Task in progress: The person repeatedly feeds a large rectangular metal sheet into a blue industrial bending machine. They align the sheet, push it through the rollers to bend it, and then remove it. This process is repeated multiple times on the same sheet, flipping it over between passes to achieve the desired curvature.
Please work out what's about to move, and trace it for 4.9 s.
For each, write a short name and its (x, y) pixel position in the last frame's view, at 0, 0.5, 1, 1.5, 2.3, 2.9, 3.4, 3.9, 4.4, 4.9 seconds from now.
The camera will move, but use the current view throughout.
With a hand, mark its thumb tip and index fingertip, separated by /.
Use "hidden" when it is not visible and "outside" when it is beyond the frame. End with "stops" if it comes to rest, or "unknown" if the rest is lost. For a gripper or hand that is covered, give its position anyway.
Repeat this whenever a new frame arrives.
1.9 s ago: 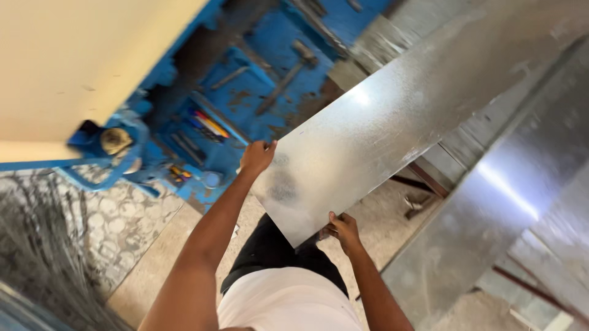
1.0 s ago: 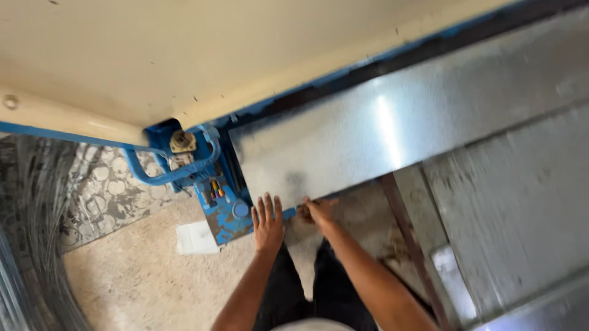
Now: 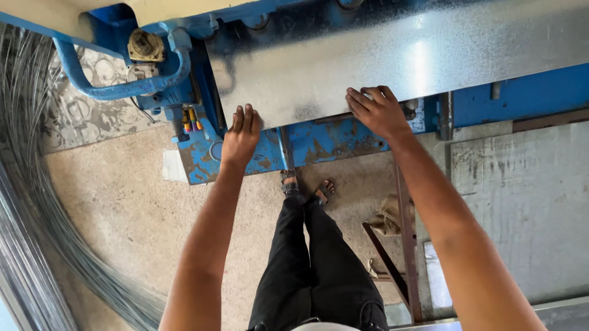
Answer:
long galvanized metal sheet: (400, 57) (343, 84) (354, 79) (353, 80) (381, 60) (397, 70) (408, 61) (383, 65) (379, 67) (365, 67)
left hand: (250, 124)/(251, 111) (244, 111)/(243, 94) (266, 134)/(243, 107) (266, 126)/(256, 108) (266, 129)/(251, 107) (272, 124)/(251, 101) (269, 123)/(254, 104) (278, 121)/(261, 99) (277, 119)/(261, 99) (274, 117)/(258, 98)
right hand: (353, 107)/(351, 96) (341, 107)/(344, 87) (328, 114)/(329, 93) (325, 113)/(327, 92) (326, 113)/(330, 90) (323, 113)/(334, 87) (327, 112)/(336, 88) (329, 113)/(338, 90) (329, 114)/(337, 90) (313, 112)/(332, 92)

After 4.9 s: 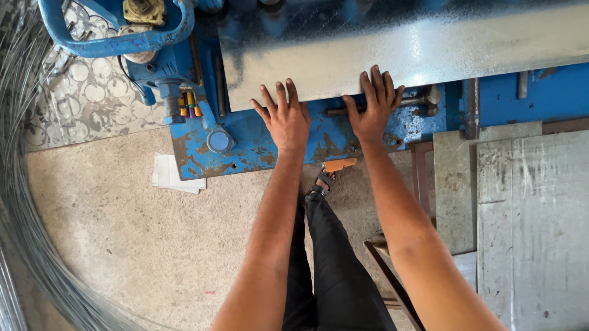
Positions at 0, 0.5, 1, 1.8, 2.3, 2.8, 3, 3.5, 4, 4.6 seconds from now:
left hand: (301, 102)/(287, 80) (295, 101)/(289, 79) (302, 96)/(286, 75) (301, 96)/(285, 74) (298, 93)/(285, 74) (296, 92)/(285, 73) (291, 94)/(284, 74) (292, 96)/(286, 73) stops

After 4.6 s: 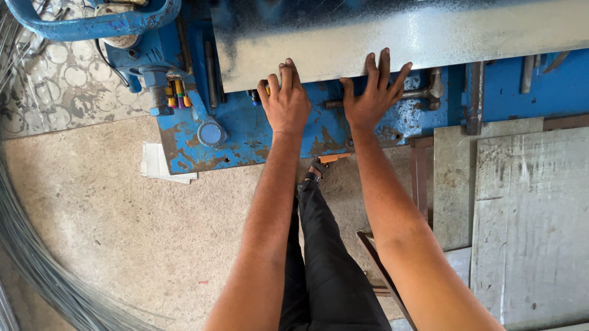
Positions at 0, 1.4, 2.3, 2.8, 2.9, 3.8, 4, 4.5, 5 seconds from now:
long galvanized metal sheet: (400, 35) outside outside outside outside hidden hidden hidden hidden
long galvanized metal sheet: hidden outside outside (470, 221) (453, 202) (430, 194) (416, 207) (386, 231) (398, 201)
left hand: (290, 85)/(285, 59) (307, 131)/(305, 130) (419, 203)/(414, 206) (393, 199)/(384, 196) (349, 216)/(338, 211) (302, 244)/(297, 234) (302, 252)/(300, 246) (283, 262)/(283, 256) (282, 149)/(272, 142)
right hand: (340, 76)/(371, 54) (373, 155)/(378, 151) (485, 231)/(482, 233) (392, 292)/(392, 292) (372, 303)/(373, 309) (339, 311)/(339, 319) (337, 311)/(340, 330) outside (284, 277)/(281, 275)

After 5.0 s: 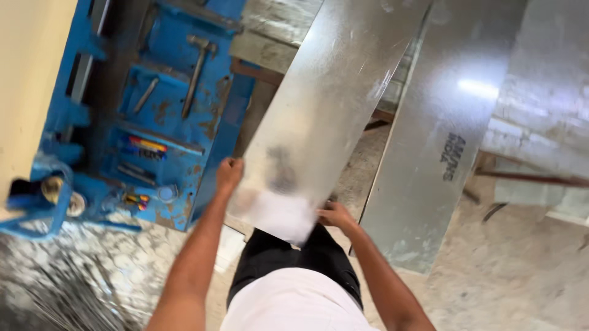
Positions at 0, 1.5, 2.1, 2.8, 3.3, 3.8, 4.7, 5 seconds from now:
long galvanized metal sheet: (327, 110) (316, 5) (304, 23) (276, 48) (244, 55) (228, 52) (212, 46) (197, 40)
left hand: (242, 158)/(237, 161) (235, 175)/(220, 150) (237, 162)/(228, 143) (211, 144)/(187, 140) (158, 155)/(145, 165) (146, 142)/(137, 152) (135, 141)/(144, 155) (130, 141)/(140, 156)
right hand: (316, 210)/(318, 212) (283, 138)/(288, 136) (298, 112)/(271, 95) (287, 99)/(257, 91) (254, 86)/(240, 79) (242, 77)/(230, 72) (234, 80)/(218, 61) (227, 80)/(200, 52)

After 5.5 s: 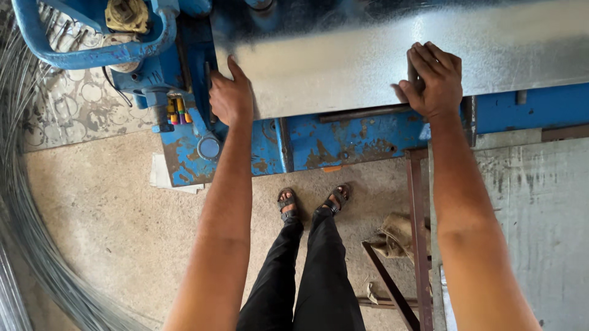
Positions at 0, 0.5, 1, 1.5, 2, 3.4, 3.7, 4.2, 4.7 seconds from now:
long galvanized metal sheet: (400, 53) (406, 51) (399, 55) (396, 66) (423, 50) (383, 51) (392, 53) (377, 71) (386, 67)
left hand: (232, 58)/(225, 80) (229, 67)/(220, 80) (227, 68)/(218, 79) (222, 65)/(214, 76) (227, 77)/(221, 86) (202, 75)/(199, 73) (199, 75)/(199, 84) (205, 107)/(208, 116) (210, 102)/(212, 110)
right hand: (402, 78)/(414, 55) (417, 78)/(426, 60) (406, 71)/(423, 47) (406, 66)/(431, 36) (434, 69)/(432, 68) (401, 72)/(423, 45) (401, 82)/(416, 63) (395, 101)/(404, 84) (398, 101)/(409, 83)

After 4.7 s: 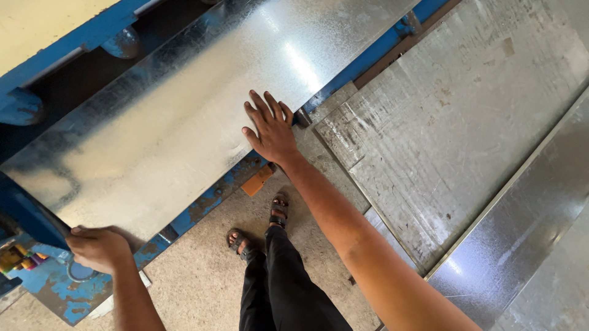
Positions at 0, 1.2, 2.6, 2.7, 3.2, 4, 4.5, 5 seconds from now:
long galvanized metal sheet: (221, 101) (245, 92) (208, 90) (204, 95) (175, 115) (182, 120) (178, 117) (184, 119)
left hand: (74, 228)/(84, 231) (83, 240)/(94, 243) (51, 197)/(67, 206) (50, 197)/(66, 207) (42, 200)/(54, 210) (46, 200)/(32, 203) (43, 205)/(40, 212) (47, 204)/(52, 212)
right hand: (245, 126)/(247, 105) (248, 129)/(250, 107) (215, 126)/(216, 107) (208, 130)/(210, 109) (206, 133)/(203, 111) stops

